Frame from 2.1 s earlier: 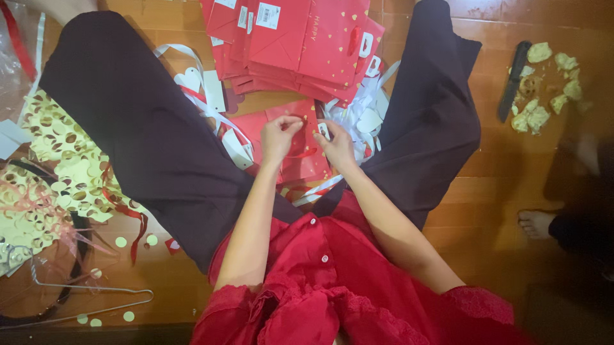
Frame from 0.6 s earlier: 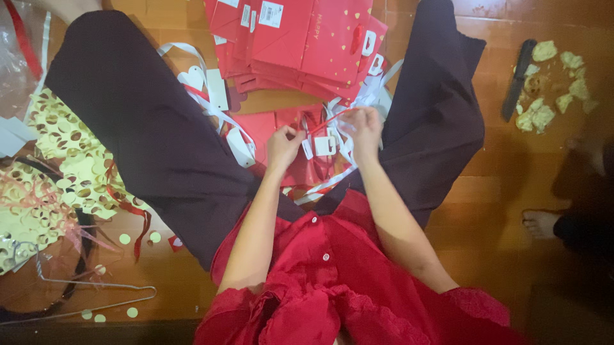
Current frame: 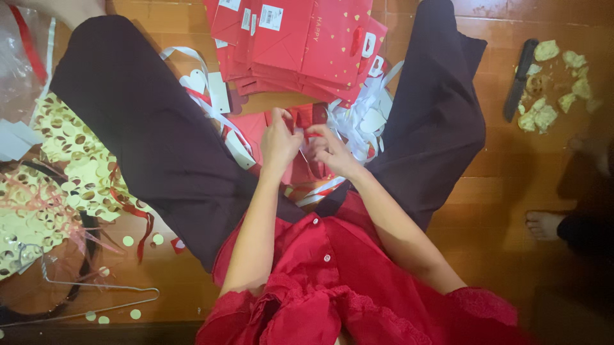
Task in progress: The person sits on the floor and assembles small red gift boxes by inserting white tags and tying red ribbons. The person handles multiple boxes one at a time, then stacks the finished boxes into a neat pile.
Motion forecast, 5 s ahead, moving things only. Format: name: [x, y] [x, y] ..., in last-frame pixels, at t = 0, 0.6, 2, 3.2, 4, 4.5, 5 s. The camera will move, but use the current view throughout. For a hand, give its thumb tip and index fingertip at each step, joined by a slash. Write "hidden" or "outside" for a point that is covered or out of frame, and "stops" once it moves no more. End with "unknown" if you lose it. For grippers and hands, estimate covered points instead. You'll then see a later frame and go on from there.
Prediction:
red gift bag with gold hearts: [283, 144] [282, 144] [324, 35] stops
red gift bag with gold hearts: hidden hidden [288, 149] [288, 149] [287, 149] [275, 142] [273, 140]
red ribbon: [312, 136] [308, 153] [359, 54] stops
red ribbon: [201, 99] [201, 99] [208, 98] [311, 142] [355, 134] [354, 132] [312, 148]
white ribbon: [226, 123] [226, 123] [226, 123] [256, 118] [216, 110] stops
left hand: [299, 129]/[285, 115] [287, 128]/[278, 113] [220, 96]/[202, 82] [309, 147]/[306, 145] [339, 165]/[328, 134] [318, 158]/[303, 131] [308, 145]/[306, 137]
right hand: [319, 157]/[311, 138] [321, 152]/[312, 132] [351, 115]/[362, 95] [315, 131]/[310, 131] [388, 105]/[382, 109] [402, 103]/[397, 112] [309, 137]/[308, 133]

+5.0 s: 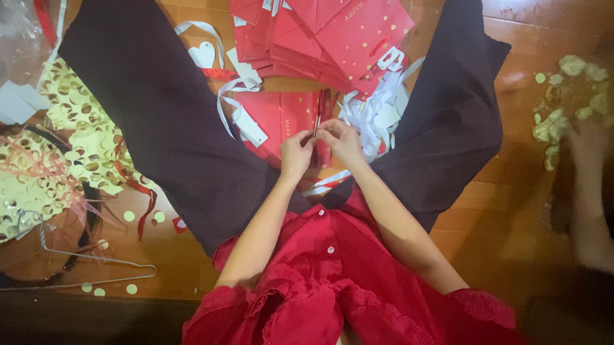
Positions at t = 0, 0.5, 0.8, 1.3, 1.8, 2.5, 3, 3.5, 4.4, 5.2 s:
red ribbon: [319, 139] [316, 148] [317, 148] [321, 145] [304, 120] [289, 118] [299, 114] [319, 126] [315, 130] [322, 153]
left hand: [315, 136]/[313, 128] [312, 129]/[312, 127] [316, 133]/[316, 132] [317, 135]/[315, 135] [278, 111]/[280, 110] [246, 108]/[248, 105] [274, 103]/[277, 100] [323, 105]/[324, 104] [311, 113]/[309, 114] [324, 117]/[314, 122]
right hand: [317, 128]/[316, 123] [318, 135]/[321, 134] [321, 138]/[323, 136] [324, 128]/[327, 132] [326, 125]/[331, 127] [334, 125]/[339, 108] [320, 134]/[320, 130] [314, 141]/[321, 118] [332, 118]/[328, 112] [329, 124]/[326, 117]

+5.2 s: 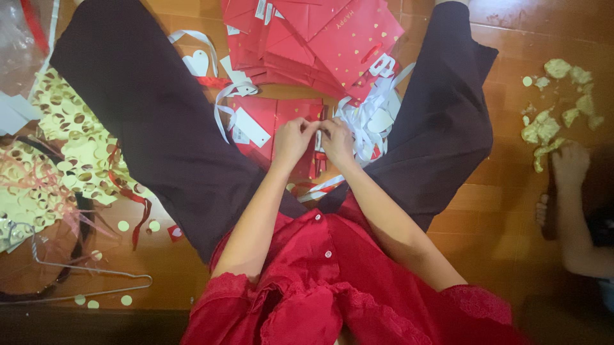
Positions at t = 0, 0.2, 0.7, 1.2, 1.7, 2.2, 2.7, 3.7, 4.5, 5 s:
red gift bag with gold hearts: [276, 134] [277, 135] [279, 139] [281, 140] [286, 136] [323, 74] [316, 30] stops
red ribbon: [317, 158] [318, 156] [324, 149] hidden hidden hidden [348, 45] stops
red ribbon: [213, 81] [213, 81] [213, 81] [213, 81] [213, 81] [213, 81] [213, 81] [288, 118] [359, 142] [398, 125]
white ribbon: [221, 97] [221, 97] [221, 97] [221, 97] [221, 97] [224, 97] [229, 96] [238, 105] stops
left hand: [318, 123]/[308, 127] [322, 121]/[310, 127] [310, 123]/[302, 128] [308, 121]/[297, 130] [297, 114]/[284, 124] [261, 92]/[263, 103] [254, 106]/[251, 91] [275, 117]/[281, 112] [329, 174]/[329, 176] [322, 155]/[306, 143]
right hand: [323, 129]/[320, 122] [323, 127]/[323, 125] [339, 126]/[337, 124] [317, 149]/[309, 125] [335, 137]/[351, 109] [366, 111]/[388, 87] [350, 105]/[374, 77] [311, 128]/[305, 122] [407, 100]/[401, 88] [464, 99]/[466, 97]

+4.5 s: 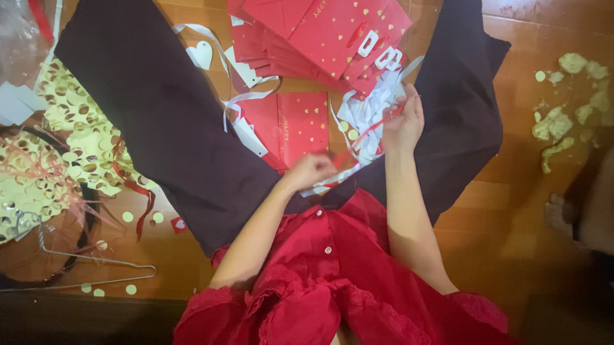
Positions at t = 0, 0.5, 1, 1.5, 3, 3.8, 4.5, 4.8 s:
red ribbon: [365, 136] [405, 119] [369, 134] [359, 130] [293, 121] [286, 118] [313, 121] [315, 127]
left hand: [333, 168]/[334, 170] [327, 149]/[311, 137] [328, 149]/[312, 132] [312, 140]/[311, 132] [256, 107]/[258, 106] [248, 107]/[251, 104] [295, 104]/[295, 105] [317, 108]/[318, 107]
right hand: [415, 94]/[409, 82] [474, 94]/[477, 92] [335, 113]/[334, 109] [318, 138]/[319, 136] [327, 125]/[330, 127] [319, 136]/[318, 128] [317, 130]/[322, 133] [314, 145]/[323, 134]

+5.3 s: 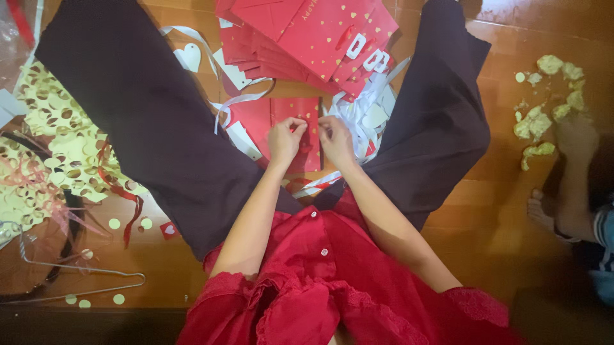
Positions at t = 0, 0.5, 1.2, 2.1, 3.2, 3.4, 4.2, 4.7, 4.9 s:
red gift bag with gold hearts: [274, 132] [273, 134] [274, 138] [277, 138] [279, 138] [278, 138] [279, 134] [289, 126] [286, 122]
red ribbon: [305, 139] [310, 136] [296, 141] [330, 119] [345, 110] [340, 123] [312, 141] [332, 111] [341, 98]
left hand: [306, 122]/[303, 120] [306, 124]/[304, 124] [279, 101]/[299, 116] [310, 124]/[312, 138] [327, 146]/[310, 135] [315, 141]/[306, 129] [308, 143]/[299, 124] [308, 135]/[305, 118] [328, 146]/[329, 123]
right hand: [318, 126]/[319, 118] [315, 127]/[313, 117] [319, 126]/[316, 123] [349, 102]/[346, 103] [378, 97]/[375, 94] [365, 100]/[361, 99] [313, 149]/[309, 135] [323, 128]/[335, 101] [329, 132]/[327, 120]

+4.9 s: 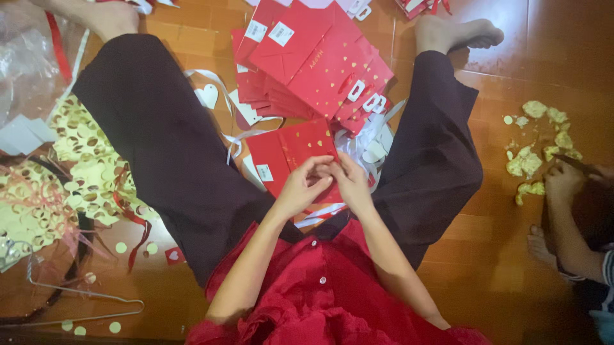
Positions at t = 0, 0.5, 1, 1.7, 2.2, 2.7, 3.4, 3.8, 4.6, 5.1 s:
red gift bag with gold hearts: [291, 155] [322, 85] [311, 114] [298, 139] hidden hidden hidden hidden hidden hidden
stack of red gift bags: [301, 79] [301, 79] [295, 101] [308, 121] [312, 139] [303, 133] [310, 138] [314, 142] [312, 145] [307, 143]
small bunch of red gift bags: hidden hidden hidden [293, 68] [293, 68] [293, 68] [293, 68] [293, 68] [299, 90] [289, 105]
red ribbon: [343, 134] [366, 103] hidden hidden hidden hidden hidden hidden hidden hidden
left hand: [330, 178]/[331, 157] [333, 115]/[332, 92] [343, 165]/[327, 115] [337, 176]/[317, 146] [303, 159]/[308, 142] [299, 149]/[295, 105] [329, 154]/[303, 107] [298, 159]/[307, 133] [311, 153]/[313, 141] [315, 154]/[318, 117]
right hand: [331, 166]/[329, 154] [362, 108]/[377, 93] [317, 75]/[331, 65] [307, 120]/[306, 75] [310, 149]/[298, 128] [309, 153]/[308, 110] [313, 152]/[311, 115] [330, 155]/[331, 148] [303, 78]/[313, 45] [323, 124]/[316, 96]

